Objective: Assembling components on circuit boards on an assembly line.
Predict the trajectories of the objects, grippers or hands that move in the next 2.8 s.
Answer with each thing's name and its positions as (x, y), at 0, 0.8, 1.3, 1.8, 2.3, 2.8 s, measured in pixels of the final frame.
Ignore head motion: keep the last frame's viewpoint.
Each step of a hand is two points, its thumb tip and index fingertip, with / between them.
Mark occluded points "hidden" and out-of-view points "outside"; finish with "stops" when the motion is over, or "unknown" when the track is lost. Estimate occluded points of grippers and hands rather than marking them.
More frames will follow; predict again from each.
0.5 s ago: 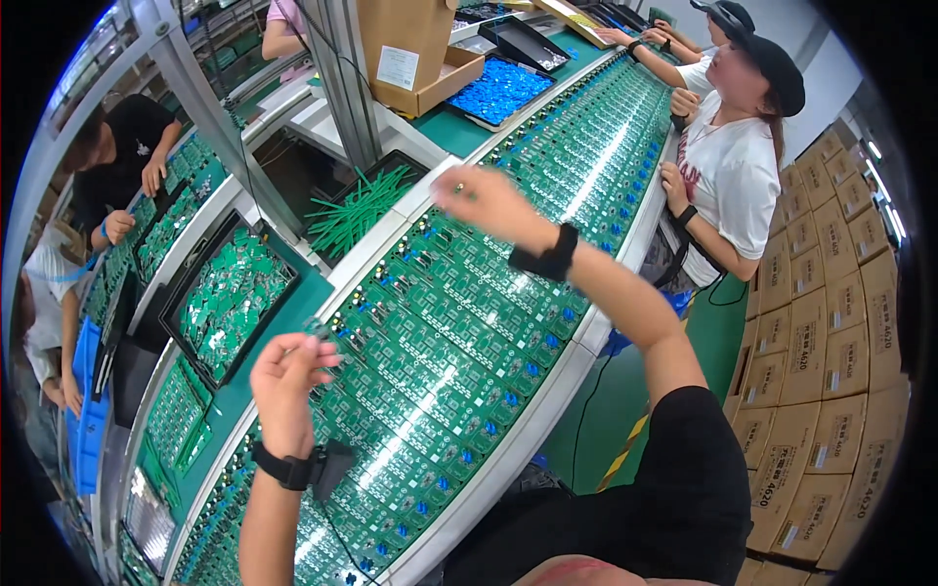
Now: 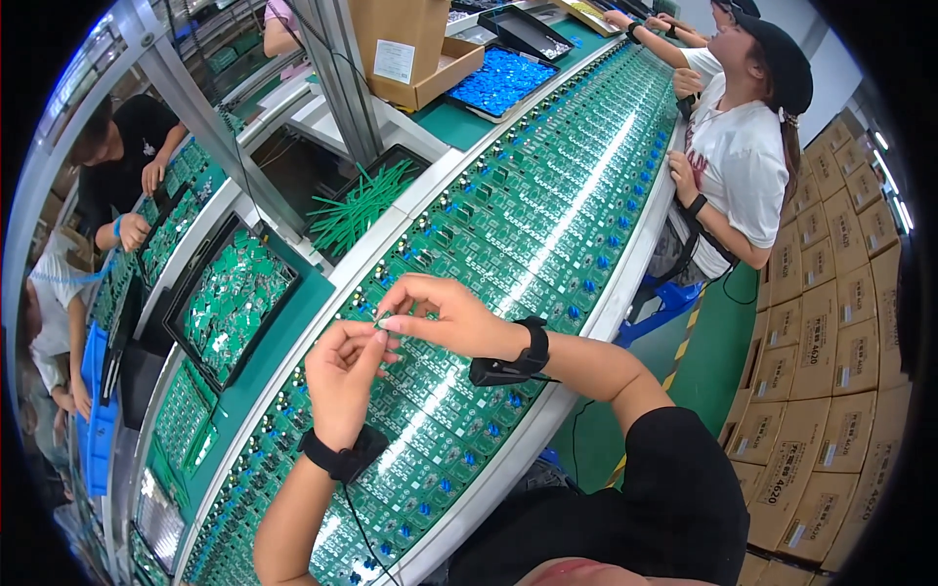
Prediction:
small green circuit component: (383, 322) (459, 196) (440, 206) (513, 171) (519, 162) (518, 160)
left hand: (376, 333)/(378, 332) (231, 353)/(224, 346) (234, 349)/(220, 340) (236, 345)/(226, 343) (225, 351)/(218, 341) (227, 351)/(222, 349)
right hand: (394, 318)/(385, 313) (464, 203)/(459, 193) (452, 215)/(445, 201) (515, 174)/(512, 163) (523, 165)/(524, 159) (519, 161)/(523, 157)

